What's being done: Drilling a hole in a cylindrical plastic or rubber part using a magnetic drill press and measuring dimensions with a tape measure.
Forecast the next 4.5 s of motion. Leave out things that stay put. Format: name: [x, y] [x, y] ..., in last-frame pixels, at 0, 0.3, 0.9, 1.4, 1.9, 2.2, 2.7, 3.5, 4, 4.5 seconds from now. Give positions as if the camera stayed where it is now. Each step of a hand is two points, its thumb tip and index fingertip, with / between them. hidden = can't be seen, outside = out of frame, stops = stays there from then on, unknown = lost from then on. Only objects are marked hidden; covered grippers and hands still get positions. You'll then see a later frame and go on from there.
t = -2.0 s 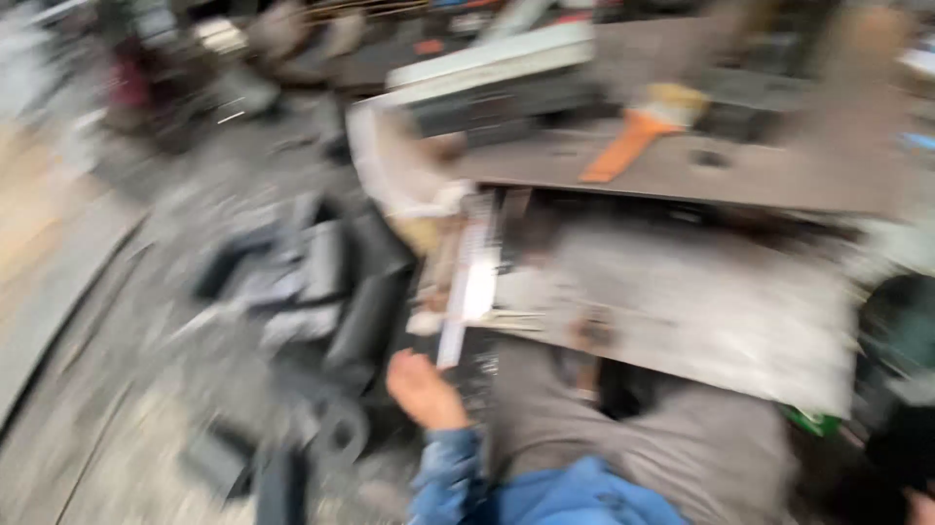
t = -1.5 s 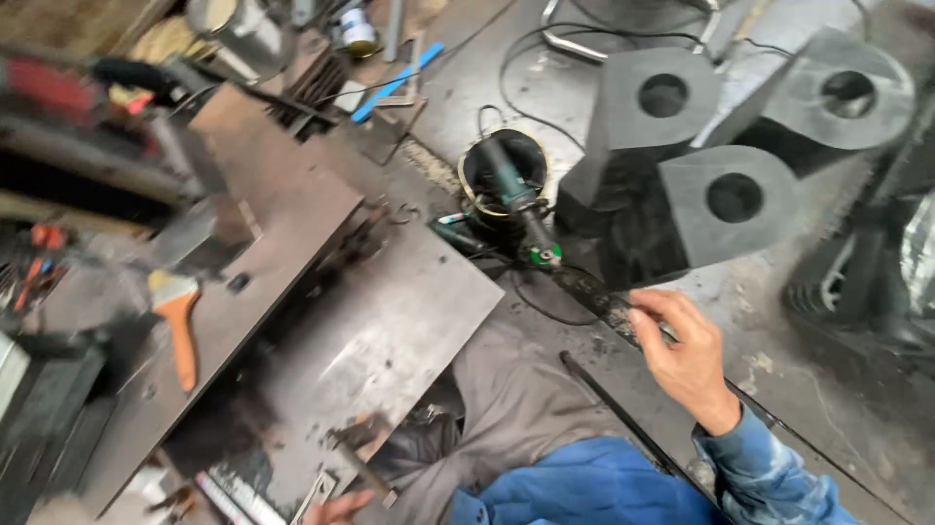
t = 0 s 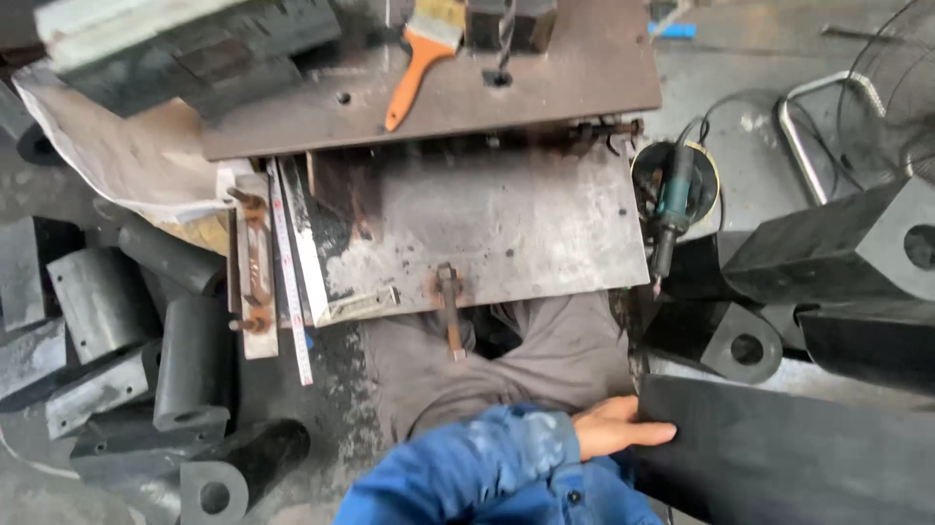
large black rubber D-shaped block: [789, 455] [756, 334] [638, 227] [586, 206] [632, 218] [673, 247] [648, 259] [649, 258] [638, 268] [659, 261]
white measuring tape strip: [289, 274] [289, 274] [289, 274] [289, 274] [295, 277] [146, 317] [681, 201] [675, 220] [656, 230] [637, 232]
left hand: [667, 428]/[678, 413] [608, 359]/[587, 272] [538, 230]/[497, 202] [335, 304]/[311, 298] [309, 373]/[327, 372] [327, 469]/[339, 470] [487, 257]/[491, 250] [508, 233]/[514, 227] stops

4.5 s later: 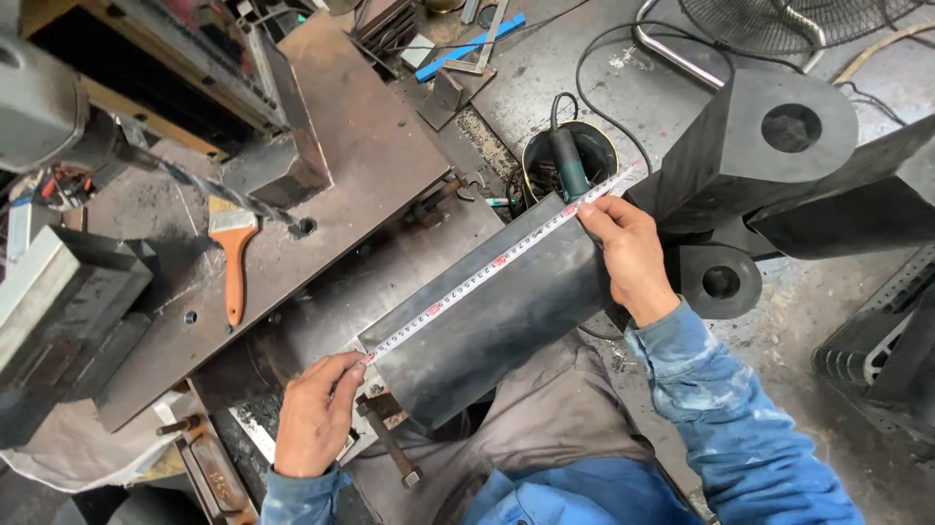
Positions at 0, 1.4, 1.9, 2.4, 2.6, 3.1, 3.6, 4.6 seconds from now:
large black rubber D-shaped block: [486, 311] [519, 295] [488, 324] [490, 326] [491, 323] [499, 323] [490, 323] [532, 378]
white measuring tape strip: [498, 262] [478, 274] [493, 269] [495, 270] [494, 270] [498, 273] [437, 225] [348, 287]
left hand: [359, 370]/[361, 358] [347, 388]/[353, 378] [353, 381]/[357, 367] [357, 381]/[357, 368] [357, 379]/[356, 368] [360, 381]/[358, 371] [360, 396]/[363, 386] [403, 434]/[413, 429]
right hand: [583, 208]/[577, 215] [580, 205]/[580, 206] [579, 214]/[574, 217] [572, 223]/[565, 226] [573, 222]/[565, 226] [579, 223]/[570, 225] [570, 221]/[570, 223] [667, 296]/[621, 292]

